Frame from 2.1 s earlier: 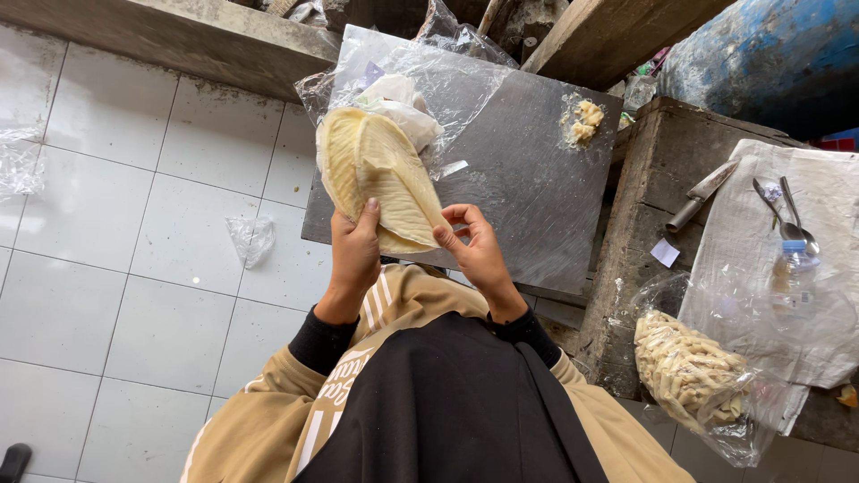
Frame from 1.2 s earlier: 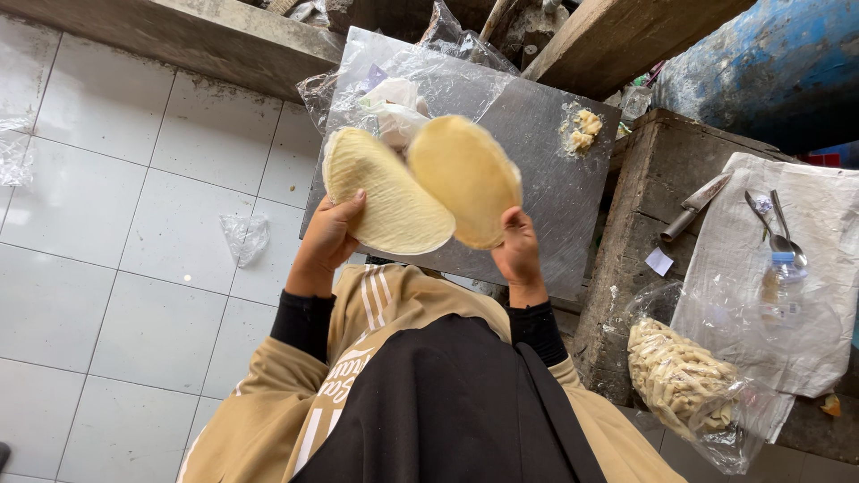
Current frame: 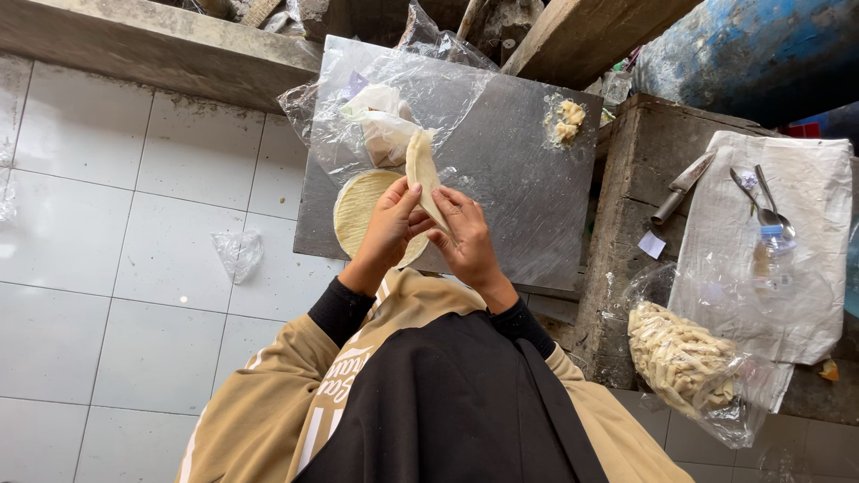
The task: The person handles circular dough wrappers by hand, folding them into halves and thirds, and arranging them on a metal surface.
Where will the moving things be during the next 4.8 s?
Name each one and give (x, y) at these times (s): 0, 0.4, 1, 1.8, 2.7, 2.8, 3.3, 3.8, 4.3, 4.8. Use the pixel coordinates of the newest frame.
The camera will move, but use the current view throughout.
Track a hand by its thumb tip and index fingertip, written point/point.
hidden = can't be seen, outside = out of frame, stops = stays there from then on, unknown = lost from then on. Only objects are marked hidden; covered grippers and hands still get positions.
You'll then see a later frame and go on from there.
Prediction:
stack of round dough wrappers: (425, 178) (434, 173) (445, 194) (445, 200) (448, 196) (444, 207) (441, 210) (435, 196) (449, 193) (457, 236)
left hand: (416, 185)/(428, 178) (433, 199)/(432, 180) (438, 210)/(440, 195) (440, 211)/(435, 197) (449, 214)/(445, 198) (448, 217)/(450, 208) (423, 209)/(432, 202) (412, 199)/(418, 182) (411, 208)/(426, 189) (431, 252)/(450, 213)
right hand: (430, 228)/(435, 193) (448, 214)/(442, 207) (448, 213)/(450, 208) (457, 211)/(454, 215) (443, 217)/(444, 220) (449, 214)/(449, 218) (473, 205)/(473, 208) (484, 200)/(478, 205) (487, 199)/(527, 161) (485, 215)/(494, 203)

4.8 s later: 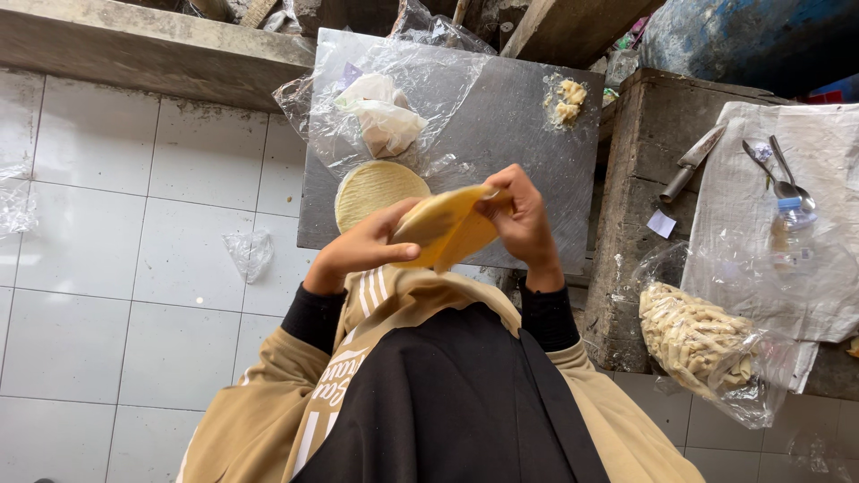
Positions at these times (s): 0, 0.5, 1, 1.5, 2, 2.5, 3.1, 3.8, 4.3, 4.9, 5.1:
stack of round dough wrappers: (447, 227) (458, 217) (457, 214) (466, 219) (459, 226) (462, 231) (458, 211) (464, 191) (454, 210) (456, 196) (457, 197)
left hand: (421, 245)/(438, 204) (449, 212)/(461, 187) (450, 220)/(461, 190) (452, 232)/(467, 189) (446, 231)/(463, 190) (459, 235)/(462, 190) (449, 224)/(447, 176) (437, 221)/(440, 183) (448, 218)/(416, 167) (433, 210)/(418, 165) (442, 215)/(425, 166)
right hand: (475, 204)/(483, 192) (455, 201)/(478, 183) (477, 196)/(489, 177) (482, 191)/(483, 192) (467, 200)/(471, 196) (487, 196)/(485, 199) (456, 209)/(467, 194) (481, 196)/(485, 175) (450, 205)/(451, 205) (483, 192)/(475, 171) (456, 198)/(465, 170)

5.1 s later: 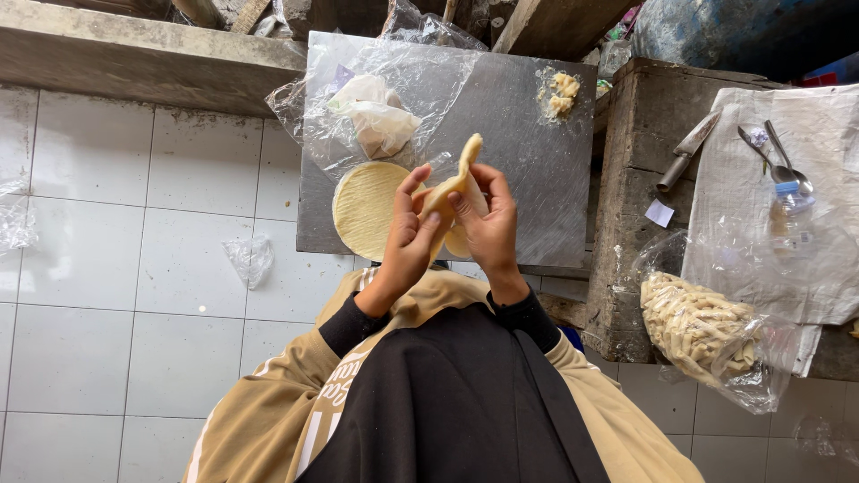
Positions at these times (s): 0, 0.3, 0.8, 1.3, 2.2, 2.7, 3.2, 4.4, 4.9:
stack of round dough wrappers: (454, 196) (434, 195) (436, 190) (456, 217) (456, 198) (451, 220) (387, 168) (409, 177) (420, 174)
left hand: (439, 214)/(421, 166) (438, 200)/(405, 167) (407, 187)/(404, 156) (452, 216)/(443, 177) (431, 203)/(439, 174) (438, 205)/(438, 185) (355, 174)/(357, 153) (378, 179)/(376, 157) (392, 173)/(390, 152)
right hand: (452, 197)/(461, 169) (440, 206)/(434, 192) (472, 189)/(467, 184) (456, 192)/(461, 182) (479, 185)/(478, 171) (458, 193)/(462, 195) (535, 182)/(530, 177) (526, 184)/(523, 178) (526, 177)/(526, 168)

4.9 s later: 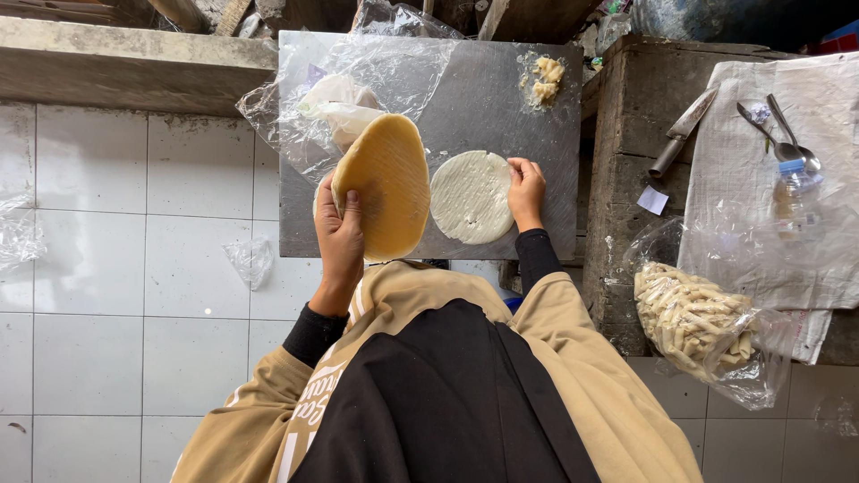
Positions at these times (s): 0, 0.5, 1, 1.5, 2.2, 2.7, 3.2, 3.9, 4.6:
stack of round dough wrappers: (384, 188) (406, 188) (406, 190) (416, 210) (368, 195) (299, 187) (297, 186) (310, 183) (325, 184)
single thin dough wrapper: hidden hidden hidden (438, 215) (515, 210) (490, 197) (468, 195) stops
left hand: (353, 190)/(351, 167) (378, 193)/(385, 175) (397, 200)/(392, 166) (398, 206)/(385, 164) (314, 197)/(290, 153) (266, 193)/(238, 157) (272, 193)/(243, 157) (288, 189)/(260, 151) (305, 188)/(279, 149)
right hand: (514, 170)/(512, 160) (394, 241)/(402, 217) (409, 228)/(410, 222) (464, 190)/(460, 192) (589, 173)/(578, 178) (504, 169)/(497, 165) (499, 183)/(505, 181) (511, 183)/(519, 185) (511, 186)/(523, 188)

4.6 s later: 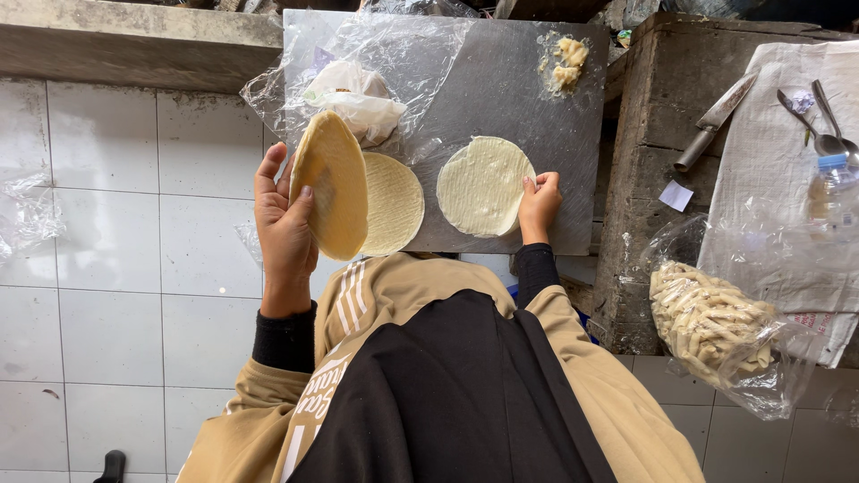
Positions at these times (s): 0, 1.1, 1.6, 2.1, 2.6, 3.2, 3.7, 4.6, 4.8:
stack of round dough wrappers: (330, 185) (409, 190) (419, 207) (426, 195) (429, 187) (424, 237) (430, 225) (440, 231) (430, 231)
left hand: (308, 190)/(281, 147) (390, 182)/(379, 155) (408, 193)/(406, 177) (419, 204)/(416, 180) (419, 206)/(424, 186) (433, 252)/(429, 201) (431, 234)/(422, 200) (426, 234)/(419, 203) (428, 236)/(419, 207)
right hand: (526, 177)/(539, 180) (427, 246)/(440, 200) (423, 251)/(429, 209) (417, 250)/(427, 210) (427, 241)/(435, 221) (437, 234)/(435, 235) (444, 244)/(444, 242) (460, 238)/(456, 240) (456, 238)/(452, 231)

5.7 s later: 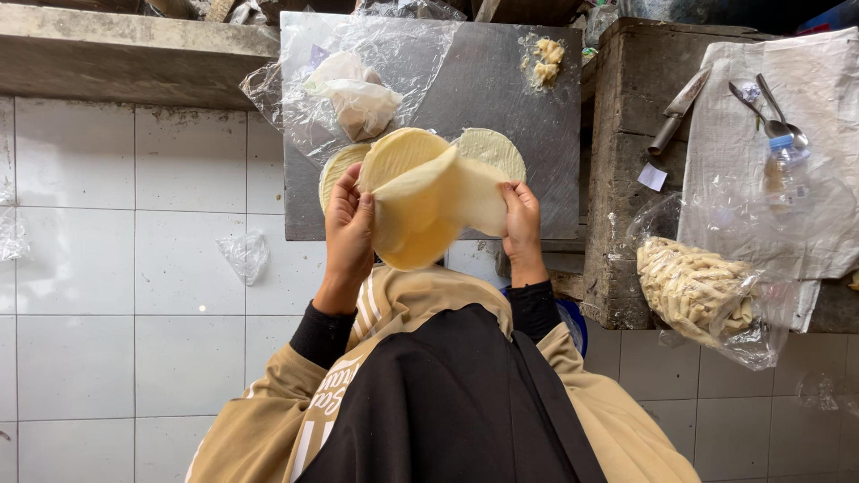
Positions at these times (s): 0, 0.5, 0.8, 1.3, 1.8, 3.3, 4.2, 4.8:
stack of round dough wrappers: (408, 199) (432, 215) (443, 240) (427, 204) (403, 180) (432, 237) (448, 225) (441, 208)
single thin dough wrapper: (454, 192) (440, 212) (453, 235) (453, 180) (469, 183) (482, 171) stops
left hand: (374, 195)/(367, 166) (391, 224)/(414, 176) (373, 207)/(428, 178) (411, 183)/(428, 155) (367, 178)/(382, 146) (430, 214)/(419, 156) (430, 210)/(409, 156) (411, 211)/(394, 159)
right hand: (502, 185)/(494, 185) (451, 186)/(458, 150) (445, 193)/(452, 182) (470, 177)/(484, 172) (498, 169)/(486, 160) (439, 208)/(447, 187) (493, 177)/(487, 175) (490, 171)/(490, 166)

